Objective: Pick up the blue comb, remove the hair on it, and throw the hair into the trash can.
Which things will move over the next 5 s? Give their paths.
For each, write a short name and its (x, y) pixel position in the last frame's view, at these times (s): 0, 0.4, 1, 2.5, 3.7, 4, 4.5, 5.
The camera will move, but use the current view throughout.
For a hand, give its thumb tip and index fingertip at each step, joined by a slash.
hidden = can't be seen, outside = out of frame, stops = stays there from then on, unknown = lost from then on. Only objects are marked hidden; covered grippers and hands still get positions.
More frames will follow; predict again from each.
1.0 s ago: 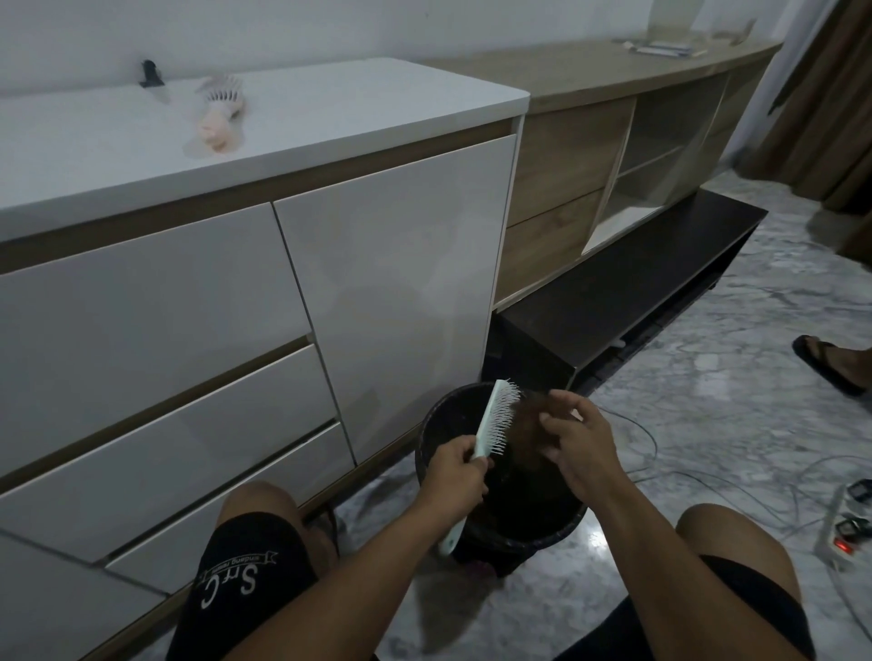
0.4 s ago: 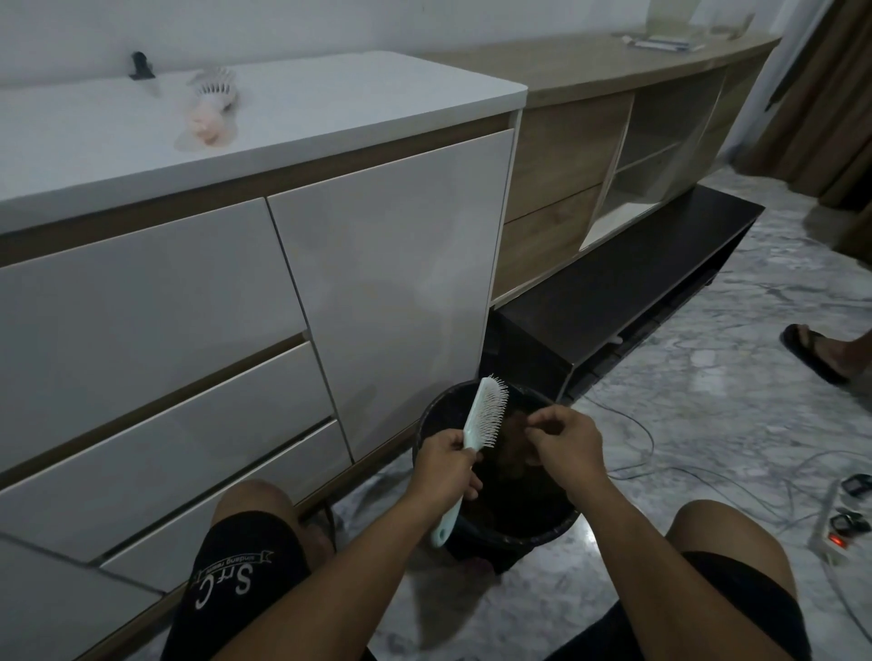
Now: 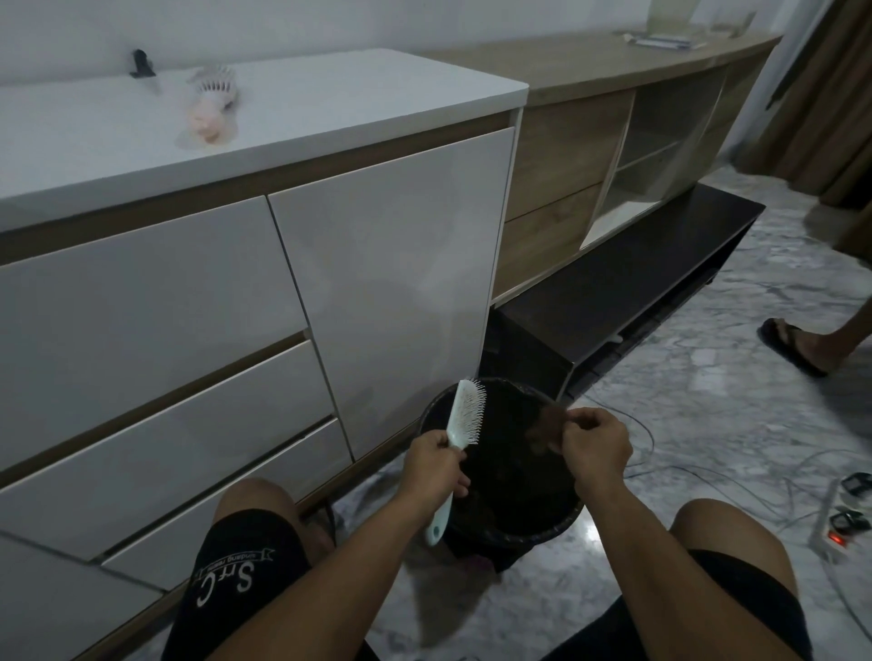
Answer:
light blue comb: (455, 447) (458, 444) (479, 434) (485, 413) (489, 410) (489, 411) (504, 413) (511, 416)
clump of brown hair: (548, 428) (529, 448) (524, 415) hidden hidden hidden hidden hidden
left hand: (452, 453)/(462, 447) (454, 454)/(466, 450) (474, 440)/(485, 438) (478, 423)/(492, 420) (485, 426)/(495, 417) (485, 431)/(495, 414) (501, 434)/(510, 405) (506, 438)/(515, 407)
right hand: (568, 425)/(562, 414) (537, 445)/(541, 429) (541, 415)/(542, 407) (525, 393)/(522, 380) (496, 386)/(508, 379) (520, 374)/(517, 387) (543, 363)/(535, 384) (556, 357)/(533, 376)

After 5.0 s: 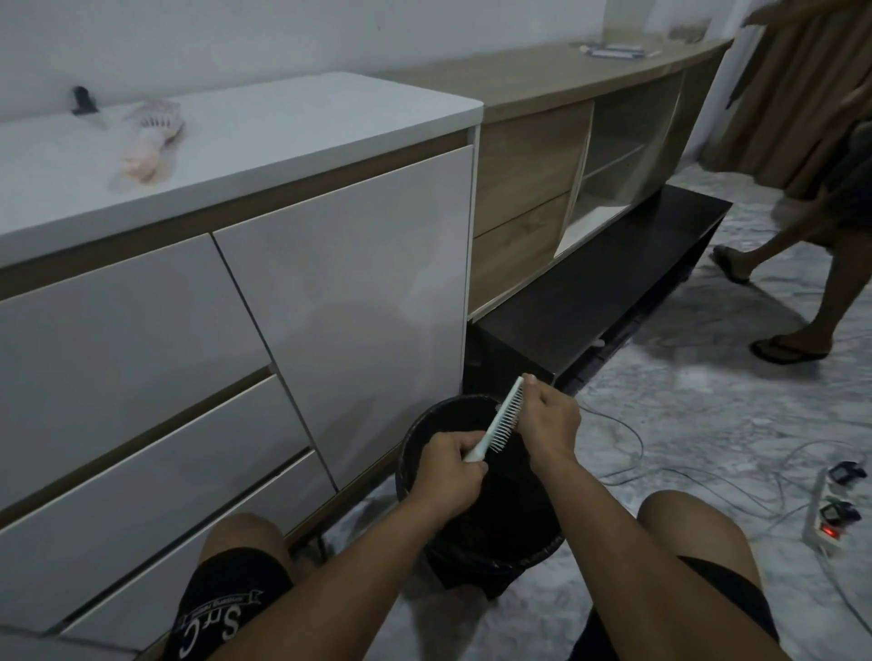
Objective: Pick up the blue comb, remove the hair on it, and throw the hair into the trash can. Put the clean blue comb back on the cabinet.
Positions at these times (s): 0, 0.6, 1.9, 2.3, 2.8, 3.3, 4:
light blue comb: (486, 440) (464, 426) (436, 374) (382, 244) (140, 67) outside outside
left hand: (482, 464)/(491, 430) (464, 453)/(469, 416) (441, 405)/(421, 385) (367, 300)/(361, 295) (128, 143)/(137, 154) outside/(1, 189) outside
right hand: (528, 376)/(507, 397) (483, 400)/(483, 401) (441, 335)/(463, 322) (387, 188)/(440, 165) (154, 52)/outside (29, 76)/(16, 72) (71, 100)/(71, 98)

